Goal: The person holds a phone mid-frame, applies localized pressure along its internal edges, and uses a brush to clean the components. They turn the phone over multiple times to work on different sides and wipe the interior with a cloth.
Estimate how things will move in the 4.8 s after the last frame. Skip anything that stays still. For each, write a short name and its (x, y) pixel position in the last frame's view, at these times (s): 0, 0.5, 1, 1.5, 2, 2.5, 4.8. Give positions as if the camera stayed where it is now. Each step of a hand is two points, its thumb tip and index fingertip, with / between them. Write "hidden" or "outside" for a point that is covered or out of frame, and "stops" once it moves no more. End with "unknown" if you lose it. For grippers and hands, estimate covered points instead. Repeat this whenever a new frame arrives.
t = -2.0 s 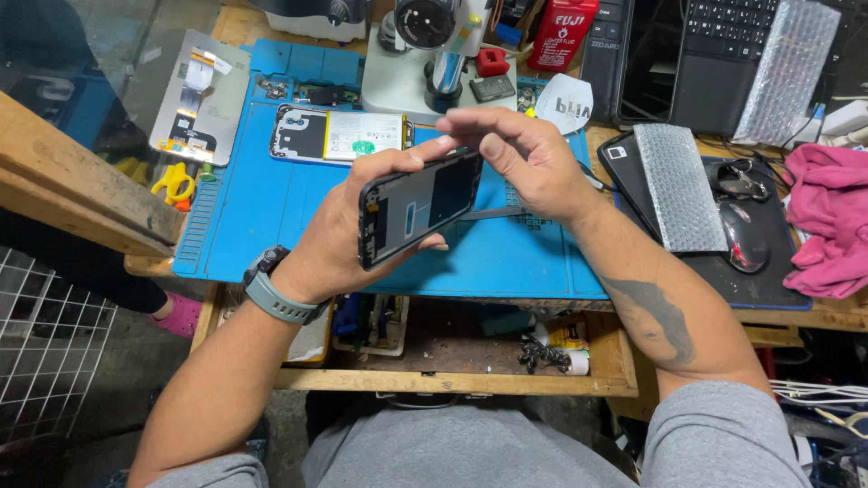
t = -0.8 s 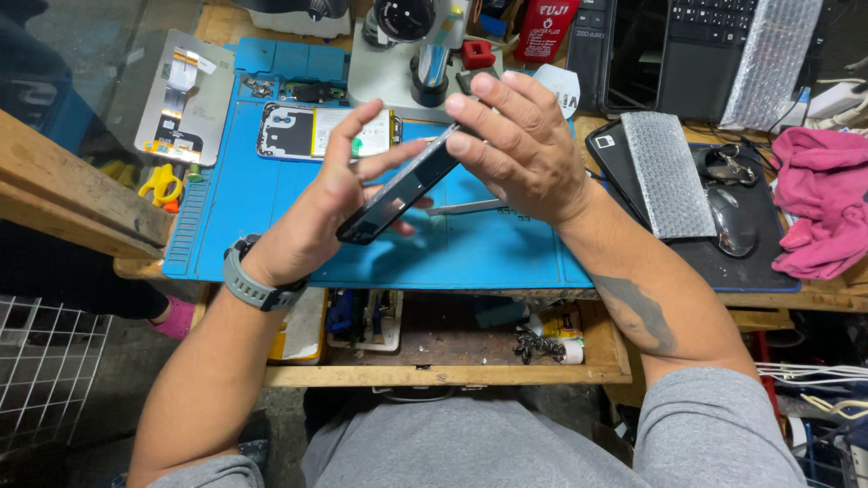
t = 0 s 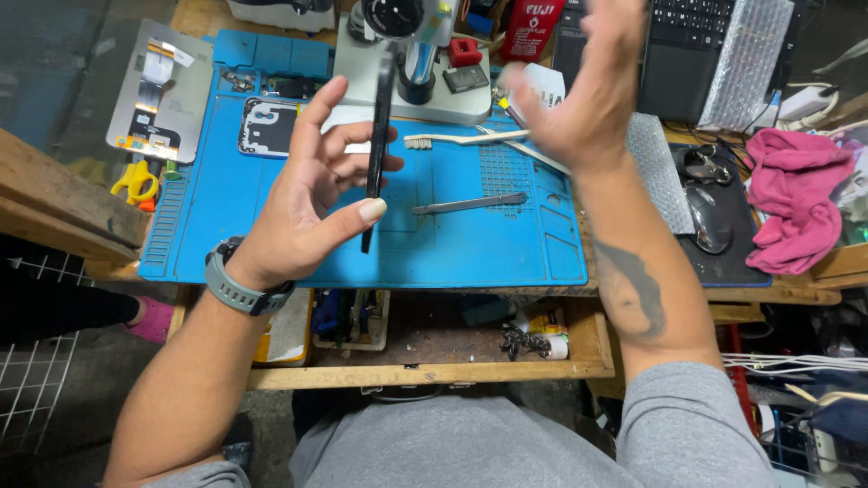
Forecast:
black phone mid-frame: (378, 146) (365, 126) (364, 128) (361, 129) (362, 127) (363, 124) (317, 110)
dark smartphone with screen: (619, 40) (619, 32) (652, 25) (730, 15) (752, 4) outside hidden
left hand: (378, 208)/(338, 80) (390, 209)/(305, 78) (390, 208)/(302, 77) (389, 205)/(298, 77) (389, 204)/(294, 74) (391, 203)/(294, 74) (366, 189)/(306, 88)
right hand: (511, 84)/outside (578, 79)/(660, 42) (622, 44)/(689, 14) outside (697, 12)/outside (694, 14)/outside unknown

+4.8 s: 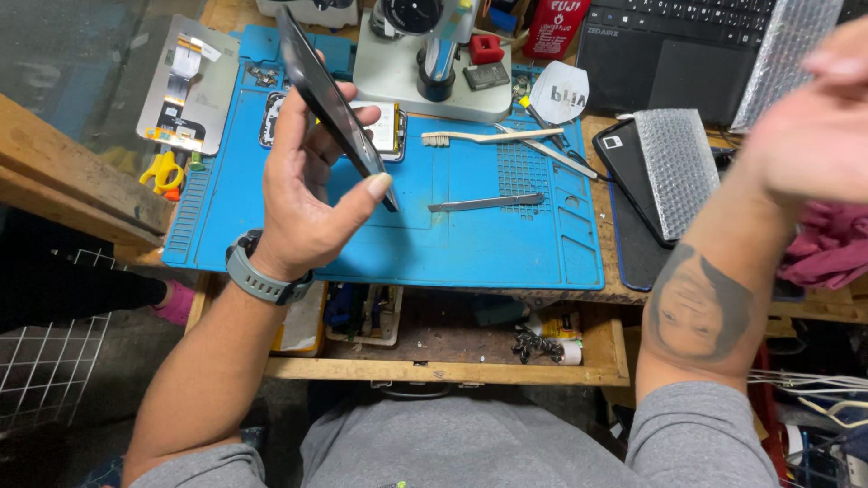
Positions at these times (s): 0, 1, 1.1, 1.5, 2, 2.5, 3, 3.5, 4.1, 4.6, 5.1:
black phone mid-frame: (334, 108) (396, 169) (397, 170) (395, 174) (411, 248) (430, 314) (450, 329) (442, 166) (463, 187) (468, 208) (463, 207)
flat metal pry tool: (486, 203) (486, 203) (486, 203) (486, 203) (468, 211) (451, 153) (479, 133) (490, 140) (487, 143) (485, 146) hidden
left hand: (380, 188)/(324, 86) (331, 181)/(385, 119) (334, 180)/(389, 121) (336, 179)/(404, 137) (344, 228)/(442, 221) (381, 303)/(451, 288) (396, 321)/(465, 291) (473, 228)/(425, 106) (413, 235)/(409, 138) (412, 257)/(414, 171) (408, 259)/(405, 172)

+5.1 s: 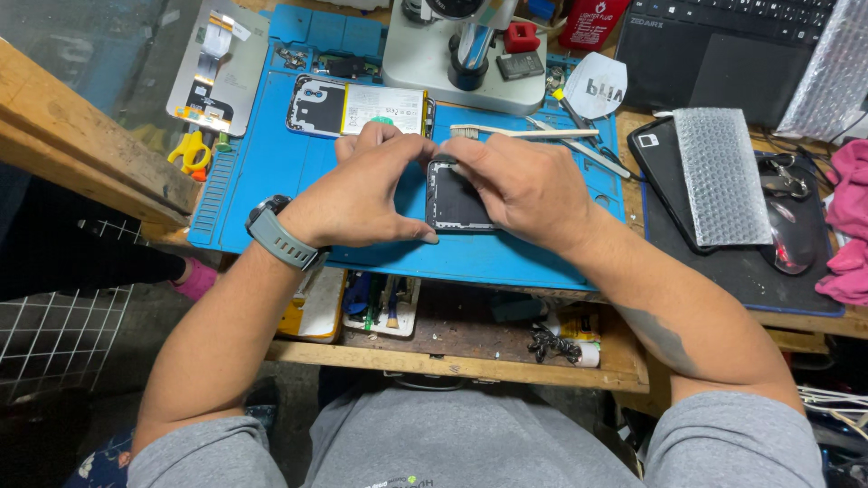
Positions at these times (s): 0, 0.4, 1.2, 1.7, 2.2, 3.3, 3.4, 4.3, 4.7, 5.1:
flat metal pry tool: hidden hidden hidden hidden hidden hidden hidden (655, 78) (649, 83) (595, 96)
left hand: (434, 248)/(436, 158) (434, 245)/(437, 159) (432, 247)/(434, 161) (431, 249)/(435, 164) (431, 247)/(435, 162) (429, 229)/(432, 155) (430, 229)/(432, 155) (421, 231)/(424, 150) stops
right hand: (463, 169)/(451, 144) (446, 177)/(445, 162) (437, 181)/(446, 172) (434, 183)/(440, 169) (440, 186)/(447, 178) (438, 209)/(461, 214) (438, 210)/(458, 214) (629, 53)/(644, 60) (620, 65)/(635, 68) (576, 87)/(580, 88)

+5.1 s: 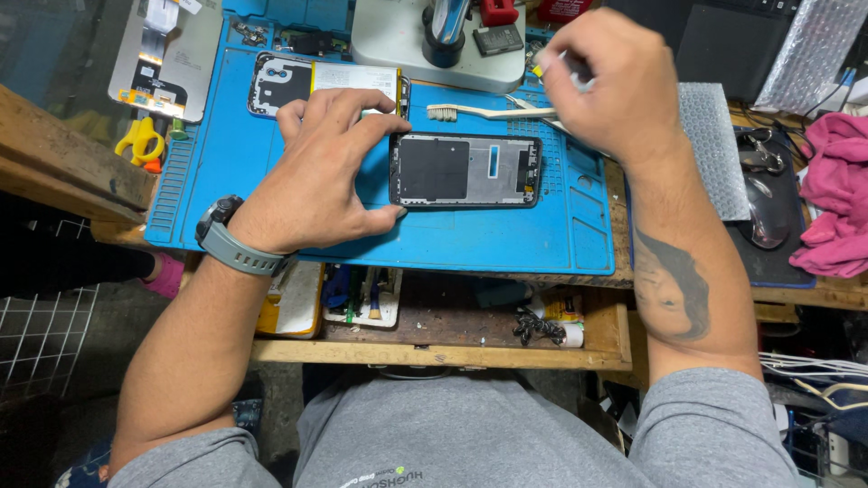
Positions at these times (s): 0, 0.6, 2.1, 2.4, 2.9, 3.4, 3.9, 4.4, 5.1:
black phone mid-frame: (465, 171) (471, 168) (382, 135) (397, 145) (521, 84) (495, 115) (494, 107) (518, 102) (529, 116)
flat metal pry tool: (578, 70) (530, 82) (556, 97) stops
left hand: (396, 216)/(404, 130) (396, 212)/(411, 124) (324, 158)/(321, 10) (322, 79)/outside outside outside (444, 15)/(542, 38) (517, 95)/(531, 19) (540, 182)/(546, 51)
right hand: (557, 61)/(562, 62) (545, 65)/(540, 59) (432, 203)/(447, 188) (444, 200)/(444, 212) (501, 241)/(637, 106) (514, 255)/(578, 76) (505, 233)/(557, 87) (530, 226)/(621, 31) (571, 258)/(575, 116)

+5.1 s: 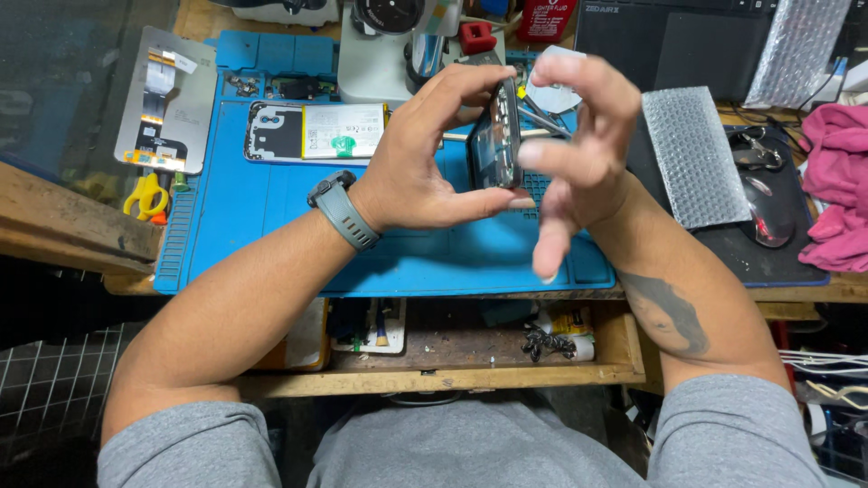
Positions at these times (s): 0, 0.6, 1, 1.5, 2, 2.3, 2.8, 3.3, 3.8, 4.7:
black phone mid-frame: (495, 140) (496, 145) (483, 145) (473, 146) (473, 148) (473, 149) (471, 147) (472, 150) (463, 142) (465, 138)
cream toothbrush: (529, 133) (529, 133) (529, 133) (529, 133) (529, 133) (529, 133) (529, 133) (529, 133) (529, 133) (485, 143)
left hand: (514, 201)/(504, 78) (506, 201)/(507, 87) (502, 162)/(478, 23) (485, 104)/(486, 37) (448, 65)/(483, 40) (479, 98)/(487, 46) (482, 100)/(484, 42) (489, 106)/(488, 43) (477, 97)/(479, 40) (473, 87)/(468, 45)
right hand: (549, 274)/(535, 139) (563, 195)/(553, 45) (527, 245)/(524, 88) (500, 204)/(499, 53) (510, 138)/(492, 51) (505, 134)/(492, 52) (493, 155)/(489, 47) (499, 150)/(497, 54) (553, 63)/(550, 82) (497, 152)/(501, 133)

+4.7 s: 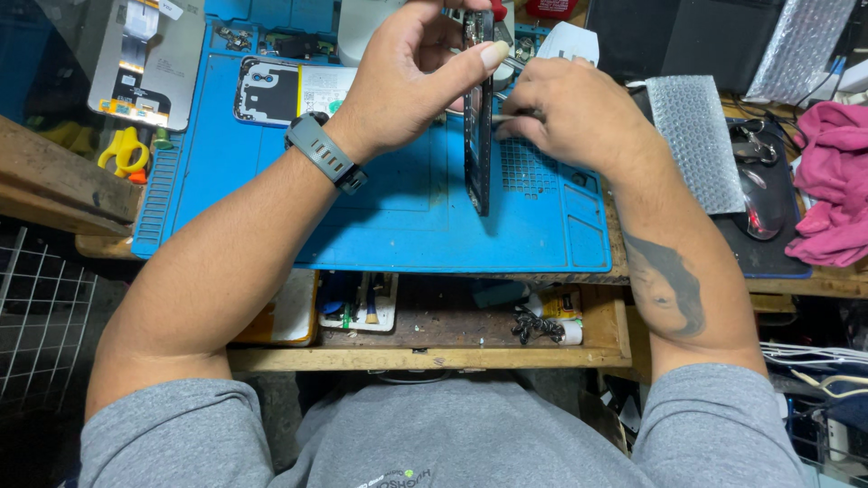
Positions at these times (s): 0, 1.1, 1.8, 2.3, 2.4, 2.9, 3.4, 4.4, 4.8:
black phone mid-frame: (479, 113) (471, 130) (485, 150) (489, 137) (493, 139) (488, 130) (487, 133) (422, 221) (405, 228)
cream toothbrush: (503, 118) hidden (613, 108) (620, 52) (615, 51) (605, 20) (585, 71) (550, 160) (550, 160)
pink cloth: (829, 183) (829, 183) (829, 183) (829, 183) (829, 183) (829, 183) (829, 183) outside (867, 114)
left hand: (493, 57)/(489, 11) (507, 73)/(511, 36) (512, 133)/(517, 29) (498, 189)/(535, 21) (499, 187)/(543, 29) (493, 182)/(534, 28) (487, 181)/(534, 24) (411, 261)/(489, 163) (427, 381)/(450, 310)

